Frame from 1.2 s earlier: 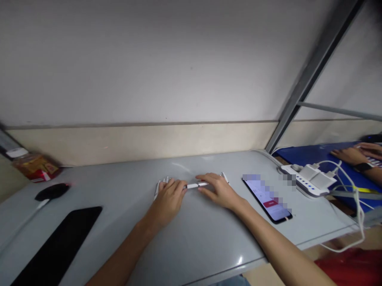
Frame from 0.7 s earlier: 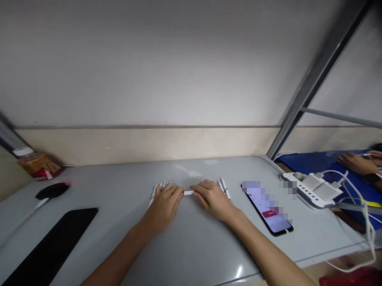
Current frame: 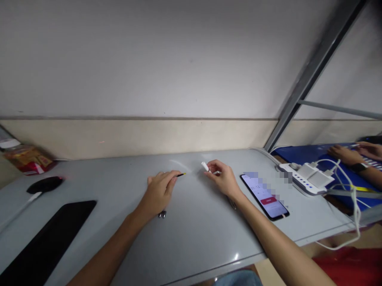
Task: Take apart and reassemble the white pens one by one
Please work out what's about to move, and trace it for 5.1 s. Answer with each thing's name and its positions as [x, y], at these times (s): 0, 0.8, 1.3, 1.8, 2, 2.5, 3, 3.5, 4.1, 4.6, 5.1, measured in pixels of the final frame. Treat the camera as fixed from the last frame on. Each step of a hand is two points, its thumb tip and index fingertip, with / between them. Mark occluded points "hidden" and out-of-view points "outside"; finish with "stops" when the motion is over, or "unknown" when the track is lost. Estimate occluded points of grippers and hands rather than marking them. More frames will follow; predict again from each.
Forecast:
white pen with gray grip: [206, 167] [191, 184] [193, 181] [197, 182] [197, 183] [195, 190] [197, 193] [235, 185] [240, 186] stops
left hand: [176, 180]/[182, 176] [184, 185]/[186, 189] [182, 181]/[182, 183] [180, 180]/[183, 183] [184, 186]/[186, 183] [182, 190]/[183, 195] [182, 188]/[183, 193] [181, 186]/[185, 184] [170, 181]/[176, 178] [167, 183]/[173, 178] [166, 180]/[172, 177]
right hand: [206, 173]/[206, 170] [198, 185]/[192, 183] [198, 182]/[195, 183] [199, 182]/[197, 184] [198, 183]/[196, 184] [191, 192]/[195, 191] [194, 191]/[193, 192] [215, 162]/[215, 165] [221, 159]/[219, 150] [223, 157]/[221, 149] [224, 157]/[222, 150]

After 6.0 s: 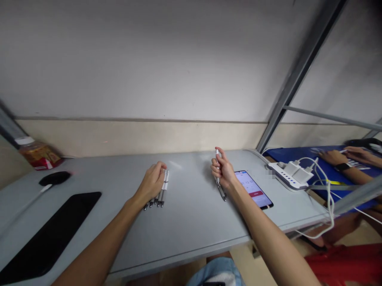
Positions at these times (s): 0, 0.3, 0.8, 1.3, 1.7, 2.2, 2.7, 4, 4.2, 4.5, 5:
white pen with gray grip: [218, 168] [219, 168] [219, 169] [208, 179] [214, 185] [219, 190] [219, 190] hidden hidden hidden hidden
white pen with gray grip: [165, 188] [165, 188] [165, 188] [165, 188] [166, 187] [170, 187] [180, 173] [186, 175] stops
left hand: [162, 172]/[166, 171] [161, 173]/[164, 169] [164, 174]/[165, 170] [168, 183]/[169, 181] [169, 182]/[166, 183] [174, 185]/[166, 189] [181, 177]/[179, 182] [176, 177]/[176, 185] [176, 176]/[175, 183] [176, 175]/[175, 182] [179, 179]/[179, 179]
right hand: [216, 155]/[216, 149] [217, 154]/[216, 148] [218, 154]/[218, 151] [204, 168]/[204, 167] [209, 176]/[208, 168] [210, 179]/[208, 167] [201, 170]/[200, 160] [195, 174]/[194, 179] [194, 174]/[191, 173] [196, 175]/[193, 173] [195, 177]/[194, 169]

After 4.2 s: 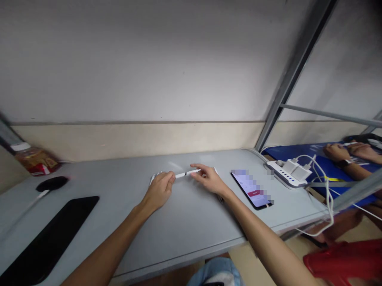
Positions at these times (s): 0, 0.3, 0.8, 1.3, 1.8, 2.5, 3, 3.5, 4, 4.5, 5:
white pen with gray grip: [183, 174] [182, 174] [184, 175] [185, 178] [191, 172] [185, 178] [188, 174] [188, 173] [185, 176] stops
left hand: [174, 177]/[173, 184] [174, 176]/[173, 184] [177, 180]/[177, 181] [175, 180]/[175, 185] [174, 179]/[180, 177] [177, 181]/[178, 185] [172, 175]/[173, 179] [170, 175]/[169, 165] [175, 179]/[176, 172] [175, 181]/[178, 184] [171, 179]/[173, 186]
right hand: [192, 174]/[189, 174] [193, 176]/[191, 173] [193, 178]/[192, 169] [194, 180]/[191, 178] [205, 171]/[198, 170] [191, 180]/[188, 176] [195, 172]/[196, 178] [195, 172]/[194, 178] [193, 174]/[190, 176] [192, 175]/[192, 183] [191, 178]/[189, 186]

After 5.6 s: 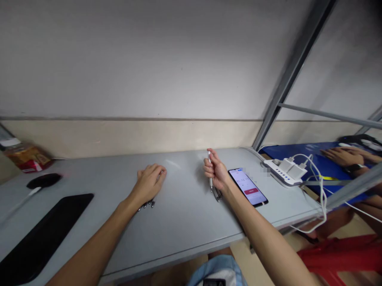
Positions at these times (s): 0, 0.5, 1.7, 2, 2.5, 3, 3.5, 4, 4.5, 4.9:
white pen with gray grip: [210, 170] [206, 172] [204, 173] [203, 171] [200, 173] [206, 191] [209, 199] stops
white pen with gray grip: hidden hidden [158, 191] [158, 191] [160, 191] [161, 189] [163, 186] [180, 179] [182, 175] [181, 174]
left hand: [165, 173]/[166, 176] [165, 176]/[167, 177] [163, 178]/[162, 177] [165, 180]/[164, 179] [168, 184]/[167, 181] [166, 184]/[168, 180] [168, 182]/[169, 180] [176, 182]/[176, 182] [172, 177]/[171, 182] [169, 176]/[171, 183]
right hand: [209, 155]/[209, 151] [208, 154]/[207, 151] [209, 154]/[209, 152] [209, 154]/[208, 150] [206, 156]/[206, 154] [200, 172]/[201, 171] [201, 166]/[202, 161] [186, 176]/[185, 178] [190, 170]/[192, 185] [188, 176]/[186, 170]

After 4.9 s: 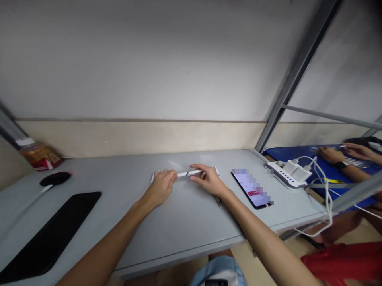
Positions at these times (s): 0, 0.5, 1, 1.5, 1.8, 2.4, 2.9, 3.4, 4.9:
white pen with gray grip: [186, 174] [186, 174] [187, 175] [191, 171] [191, 171] [187, 176] [188, 174] [188, 174] [214, 171]
left hand: [174, 176]/[175, 182] [178, 177]/[177, 181] [177, 177]/[178, 180] [176, 176]/[182, 173] [176, 177]/[181, 176] [178, 179]/[180, 181] [176, 175]/[175, 180] [178, 177]/[176, 169] [166, 174]/[171, 171]
right hand: [192, 175]/[190, 170] [194, 176]/[193, 170] [194, 176]/[193, 178] [204, 171]/[199, 169] [203, 171]/[198, 169] [193, 178]/[190, 174] [196, 172]/[196, 180] [196, 172]/[195, 179] [215, 154]/[214, 152]

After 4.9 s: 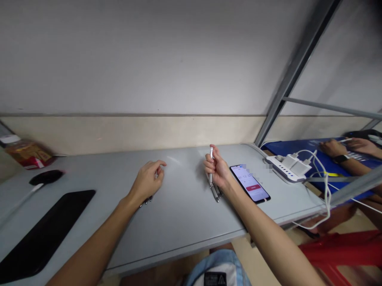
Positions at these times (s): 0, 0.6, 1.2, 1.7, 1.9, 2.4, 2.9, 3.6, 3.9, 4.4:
left hand: [162, 171]/[166, 168] [155, 169]/[159, 165] [163, 170]/[159, 165] [162, 171]/[161, 169] [163, 171]/[161, 169] [166, 172]/[163, 170] [162, 175]/[165, 174] [157, 168]/[157, 167] [154, 170]/[156, 167] [159, 170]/[156, 170]

